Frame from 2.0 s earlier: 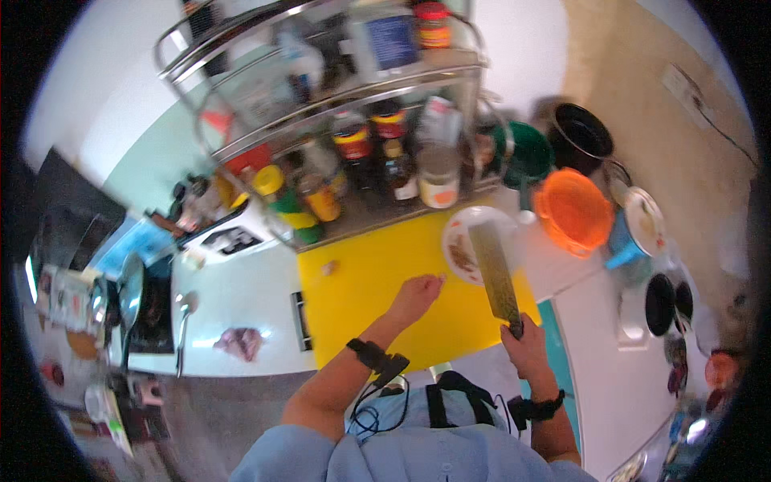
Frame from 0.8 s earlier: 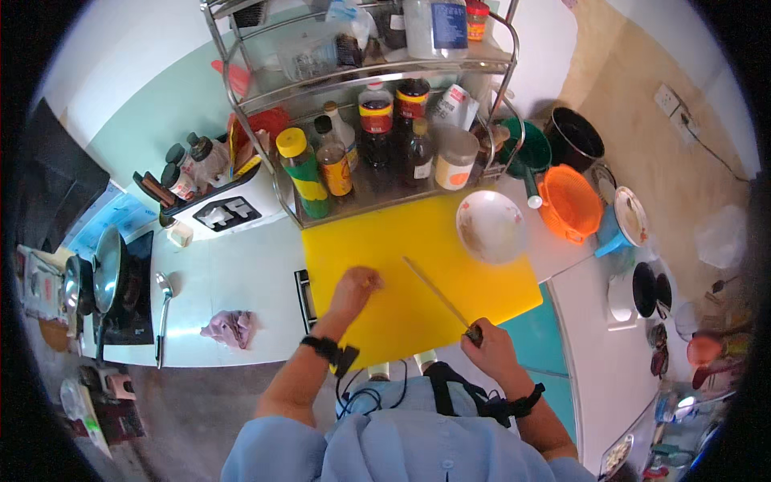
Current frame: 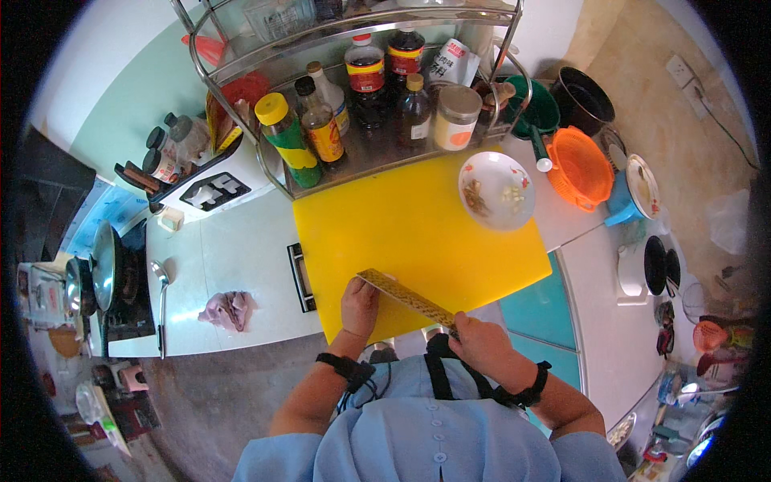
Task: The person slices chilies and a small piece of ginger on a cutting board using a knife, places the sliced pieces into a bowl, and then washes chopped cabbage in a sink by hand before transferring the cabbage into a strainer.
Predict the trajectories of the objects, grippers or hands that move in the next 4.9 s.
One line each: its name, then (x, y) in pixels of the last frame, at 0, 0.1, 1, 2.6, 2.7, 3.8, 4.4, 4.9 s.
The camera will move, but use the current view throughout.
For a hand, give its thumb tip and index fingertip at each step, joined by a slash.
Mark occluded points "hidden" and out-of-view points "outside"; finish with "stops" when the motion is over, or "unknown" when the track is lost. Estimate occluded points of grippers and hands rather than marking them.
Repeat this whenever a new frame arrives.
cleaver with wooden handle: (410, 299) (410, 299) (383, 279) (405, 279) (406, 279) (383, 265) (417, 257) (440, 260)
small piece of ginger: hidden hidden (387, 269) (333, 259) stops
left hand: (373, 288)/(380, 279) (373, 288)/(380, 279) (380, 288)/(380, 274) (387, 278)/(385, 271) (387, 277)/(385, 271) (384, 278)/(385, 272) (385, 270)/(382, 254) (387, 257)/(385, 255)
right hand: (450, 341)/(462, 327) (452, 341)/(464, 328) (421, 312)/(430, 299) (445, 315)/(454, 304) (445, 314)/(454, 303) (415, 301)/(426, 293) (442, 301)/(455, 296) (460, 306)/(470, 303)

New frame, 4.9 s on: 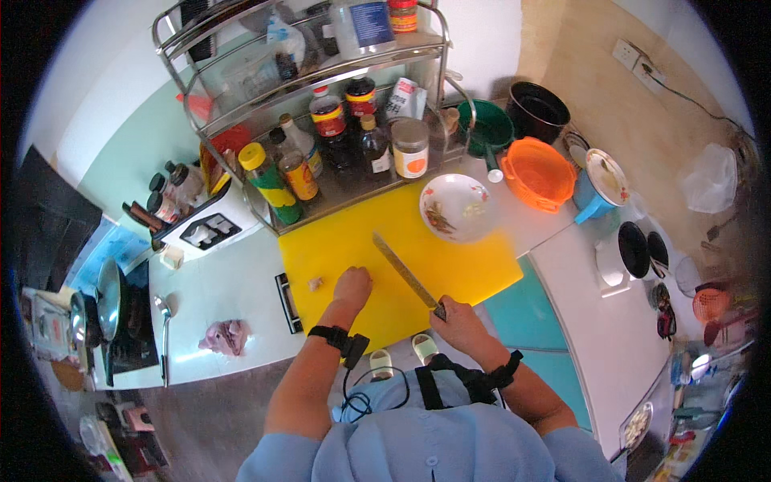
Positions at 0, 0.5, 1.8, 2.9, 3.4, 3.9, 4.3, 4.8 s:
cleaver with wooden handle: (407, 275) (474, 269) (331, 266) (338, 262) stops
left hand: (367, 281)/(365, 281) (374, 271)/(367, 269) (238, 366)/(236, 363) (330, 332)/(326, 320) (403, 385)/(418, 367) (532, 439)/(526, 432) (543, 280)/(537, 282) (529, 187)/(519, 188)
right hand: (432, 315)/(443, 313) (491, 324)/(501, 320) (377, 297)/(373, 279) (502, 391)/(502, 390) (516, 467)/(524, 462) outside outside outside

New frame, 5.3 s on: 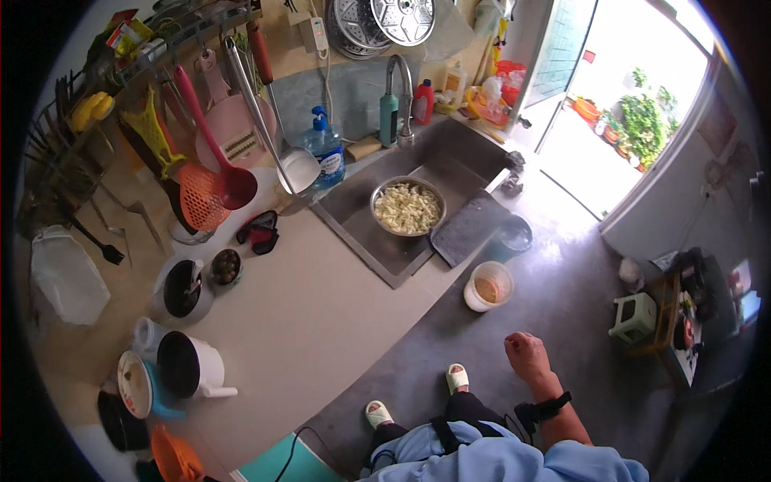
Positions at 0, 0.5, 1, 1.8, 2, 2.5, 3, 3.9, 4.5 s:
orange plastic colander with loop handles: (176, 457) outside (316, 310) (347, 296) (341, 313) (333, 341) (283, 337) (327, 317) (332, 282)
orange plastic strainer basket: (173, 457) outside (315, 309) (344, 295) (340, 311) (331, 345) (246, 372) (105, 424) (112, 416)
left hand: (178, 454)/(182, 453) outside (331, 370)/(329, 362) (373, 342)/(362, 335) (387, 353)/(376, 349) (399, 355)/(375, 369) (323, 404)/(295, 416) (113, 445)/(117, 440) (135, 449)/(133, 443)
right hand: (508, 342)/(510, 341) (554, 286)/(554, 285) (530, 263)/(529, 265) (389, 273)/(404, 276) (379, 284)/(387, 282) (365, 314)/(350, 290) (310, 372)/(315, 384) (376, 323)/(385, 338) (376, 288)/(386, 308)

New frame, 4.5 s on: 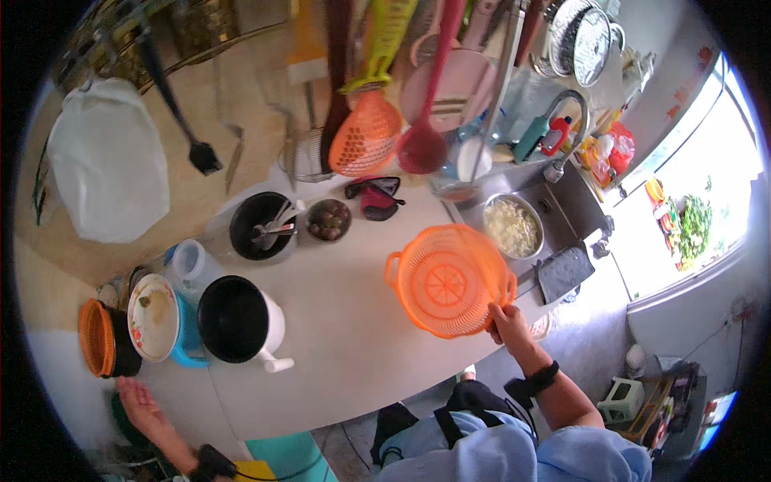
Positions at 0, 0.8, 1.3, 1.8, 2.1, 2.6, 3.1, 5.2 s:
orange plastic colander with loop handles: (449, 281) (442, 245) (446, 251) stops
chopped cabbage: (512, 228) (512, 228) (512, 228) (502, 240) (508, 247) (499, 243) (495, 237) (512, 246)
left hand: (125, 390)/(122, 378) (458, 284)/(457, 263) (537, 264)/(527, 232) (490, 221)/(471, 224) (504, 219)/(496, 225) (489, 246)/(481, 236) (503, 256)/(497, 238) (511, 261)/(498, 240)
right hand: (490, 303)/(490, 324) (579, 262)/(576, 263) (578, 219)/(570, 217) (497, 222)/(489, 213) (501, 235)/(493, 230) (506, 238)/(499, 239) (506, 242)/(501, 241) (525, 243)/(518, 238)

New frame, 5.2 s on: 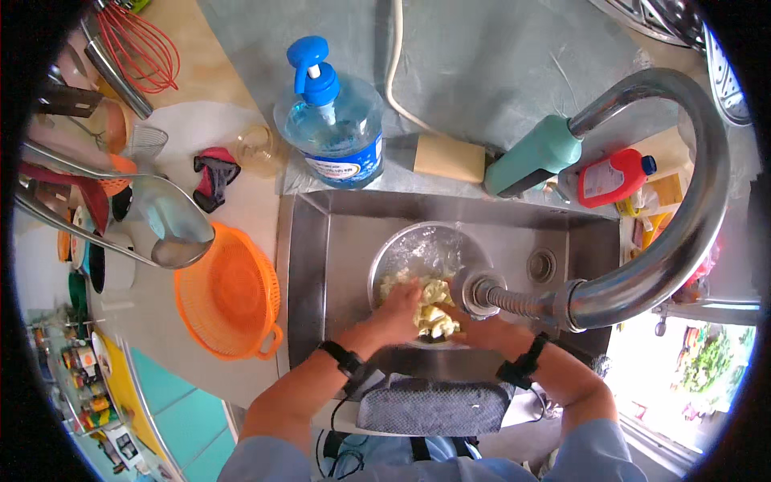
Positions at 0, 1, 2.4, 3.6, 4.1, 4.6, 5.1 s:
chopped cabbage: (430, 306) (426, 271) (437, 304) (430, 266) (432, 289) (431, 281) (417, 280)
left hand: (413, 325)/(417, 284) (412, 301)/(415, 280) (441, 287)/(432, 245) (413, 305)/(430, 268) (423, 300)/(423, 251) (431, 299)/(431, 267) (341, 343)/(350, 331)
right hand: (448, 317)/(446, 300) (430, 291)/(432, 274) (434, 263)/(436, 243) (423, 301)/(433, 271) (436, 306)/(442, 247) (431, 314)/(439, 266) (415, 301)/(410, 267)

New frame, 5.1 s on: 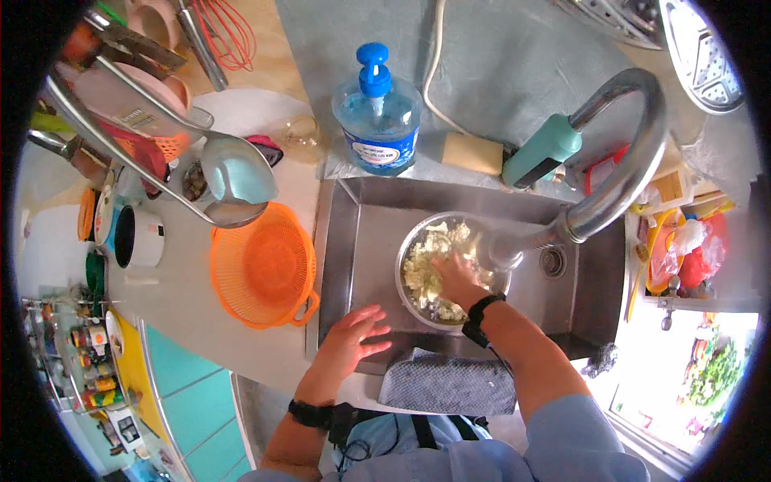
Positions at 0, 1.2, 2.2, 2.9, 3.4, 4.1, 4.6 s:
orange plastic colander with loop handles: (263, 265) (318, 295) (357, 287) (359, 299) stops
chopped cabbage: (438, 270) (511, 278) (366, 283) (367, 296) stops
handful of chopped cabbage: hidden (453, 275) (453, 275) (445, 270) (453, 271) (474, 257) (428, 309)
left hand: (370, 317)/(377, 309) (316, 350)/(317, 333) (345, 341)/(339, 318) (343, 353)/(333, 328) (346, 355)/(336, 331) (355, 349)/(340, 322) (357, 346)/(343, 319)
right hand: (436, 290)/(432, 258) (496, 276)/(512, 260) (500, 291)/(502, 286) (456, 292)/(442, 269) (420, 299)/(406, 253) (468, 266)/(469, 247) (431, 308)/(441, 278)

